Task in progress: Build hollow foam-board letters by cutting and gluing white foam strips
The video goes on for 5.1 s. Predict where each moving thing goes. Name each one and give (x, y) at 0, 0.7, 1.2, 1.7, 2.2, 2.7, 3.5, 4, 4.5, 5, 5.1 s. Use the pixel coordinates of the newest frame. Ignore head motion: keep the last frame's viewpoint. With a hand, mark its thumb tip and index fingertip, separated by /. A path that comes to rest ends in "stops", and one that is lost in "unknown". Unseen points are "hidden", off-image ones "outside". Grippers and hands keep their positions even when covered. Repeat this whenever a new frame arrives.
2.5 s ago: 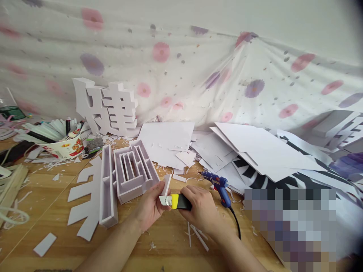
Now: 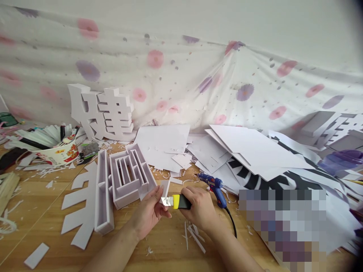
small white foam-board piece: (164, 190) (166, 195) (166, 196) (166, 194) (167, 198) (166, 199) (161, 190) (168, 194) (165, 196) stops
black and yellow utility knife: (184, 202) (189, 197) (188, 197) (185, 202) (187, 199) (189, 197) (186, 194) (190, 199) (193, 200) (181, 212) (181, 212)
left hand: (165, 189)/(166, 194) (166, 191)/(166, 199) (167, 192)/(166, 200) (166, 190)/(166, 195) (167, 192)/(168, 199) (167, 195)/(167, 204) (162, 186)/(162, 189) (169, 195)/(171, 191) (166, 194)/(167, 196) (164, 190)/(165, 200) (164, 190)/(165, 201)
right hand: (184, 202)/(185, 203) (187, 197)/(187, 197) (187, 198)/(186, 199) (184, 203)/(184, 204) (187, 200)/(186, 200) (190, 195)/(188, 194) (186, 195)/(185, 192) (177, 195)/(176, 193) (189, 206)/(182, 197) (181, 215)/(179, 212) (181, 215)/(179, 212)

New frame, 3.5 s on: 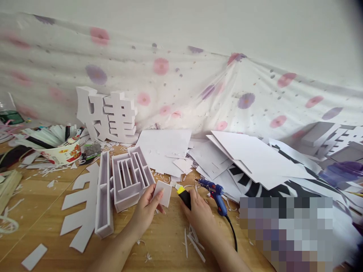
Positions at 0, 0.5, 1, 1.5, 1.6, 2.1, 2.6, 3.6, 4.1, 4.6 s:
small white foam-board piece: (162, 193) (169, 198) (166, 200) (165, 202) (165, 202) (165, 202) (165, 202) (166, 203) stops
black and yellow utility knife: (187, 199) (191, 204) (194, 206) (182, 217) (182, 217) (181, 217) (182, 217) (184, 212) (185, 209) (187, 207)
left hand: (164, 190)/(164, 192) (171, 199)/(172, 195) (168, 198)/(168, 200) (165, 194)/(166, 204) (165, 194)/(166, 205) (166, 194)/(166, 204) (166, 194)/(166, 206) (166, 196)/(167, 205) (166, 197)/(168, 203) (167, 199)/(168, 206)
right hand: (186, 201)/(186, 197) (179, 199)/(177, 197) (190, 212)/(184, 202) (182, 221)/(179, 217) (182, 221)/(179, 217) (181, 219)/(179, 217) (181, 216)/(180, 216) (183, 212)/(182, 211) (183, 209)/(182, 209) (187, 209)/(184, 208)

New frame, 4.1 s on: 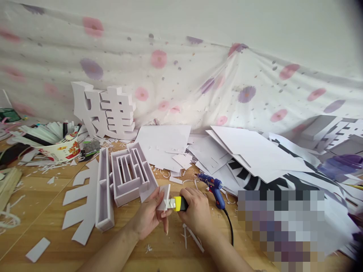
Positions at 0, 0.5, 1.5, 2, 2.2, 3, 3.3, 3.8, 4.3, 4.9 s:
small white foam-board piece: (164, 197) (165, 199) (165, 198) (165, 198) (163, 197) (150, 195) (144, 192) stops
black and yellow utility knife: (184, 203) (185, 201) (191, 191) (186, 192) (186, 193) (192, 199) stops
right hand: (182, 203)/(181, 203) (186, 203)/(183, 202) (187, 193)/(185, 192) (185, 194)/(185, 188) (183, 195)/(185, 190) (156, 199)/(158, 208) (147, 199)/(149, 206) (145, 200)/(148, 207) (145, 201)/(147, 207) (153, 206)/(149, 202)

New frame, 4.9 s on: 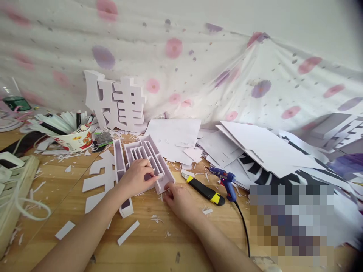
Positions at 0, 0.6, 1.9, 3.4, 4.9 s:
small white foam-board piece: (159, 184) (159, 183) (162, 163) (149, 160) (150, 161)
blue hot glue gun: (225, 178) (225, 178) (225, 178) (182, 188) hidden
left hand: (159, 175)/(151, 180) (158, 176)/(152, 180) (164, 160)/(159, 160) (148, 152)/(144, 160) (148, 153)/(145, 160)
right hand: (168, 196)/(164, 192) (158, 196)/(158, 192) (258, 194)/(263, 196) (179, 194)/(179, 195) unknown

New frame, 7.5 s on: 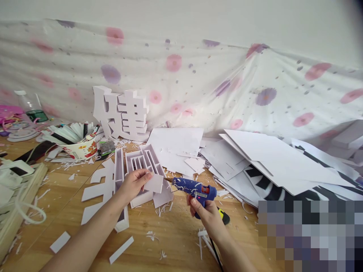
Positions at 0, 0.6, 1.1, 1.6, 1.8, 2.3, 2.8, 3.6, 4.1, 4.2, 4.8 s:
small white foam-board piece: (154, 183) (154, 184) (153, 184) (154, 184) (153, 184) (153, 184) (153, 181) (150, 182) (148, 186) stops
blue hot glue gun: (196, 190) (194, 190) (193, 194) (193, 198) (193, 199) (193, 200) (194, 205) (219, 197) (222, 203) (224, 204) (223, 207)
left hand: (154, 172)/(151, 180) (155, 173)/(151, 180) (155, 172)/(150, 180) (154, 172)/(150, 180) (154, 172)/(150, 180) (154, 172)/(150, 181) (154, 171)/(151, 179) (150, 171)/(146, 177) (149, 175)/(144, 171) (148, 176)/(143, 172) (147, 180)/(144, 175)
right hand: (191, 198)/(190, 202) (190, 197)/(190, 202) (189, 202)/(189, 206) (189, 207)/(191, 212) (189, 209)/(188, 209) (189, 209)/(189, 210) (193, 215)/(192, 207) (221, 203)/(218, 195) (234, 214)/(225, 196) (234, 211)/(230, 191) (152, 196)/(153, 201)

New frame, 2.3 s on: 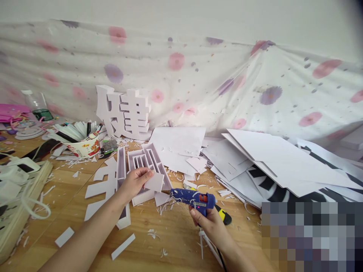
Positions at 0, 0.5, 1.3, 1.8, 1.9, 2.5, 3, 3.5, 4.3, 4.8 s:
small white foam-board piece: (155, 182) (155, 180) (151, 180) (150, 184) (150, 185) (149, 186) (160, 189) (157, 194) stops
blue hot glue gun: (195, 199) (195, 204) (221, 197) (224, 203) (226, 204) stops
left hand: (156, 170)/(151, 179) (155, 170)/(153, 177) (151, 170)/(148, 175) (151, 174)/(145, 169) (150, 175)/(145, 170) (149, 179)/(146, 174) (149, 164)/(148, 170) (157, 175)/(154, 180) (158, 181)/(154, 188) (157, 180)/(153, 191)
right hand: (190, 208)/(190, 209) (194, 214)/(193, 206) (223, 203)/(219, 195) (236, 215)/(227, 196) (236, 211)/(232, 191) (153, 195)/(154, 199) (167, 193)/(166, 206) (162, 201)/(161, 211) (161, 203)/(161, 214) (160, 204)/(160, 213)

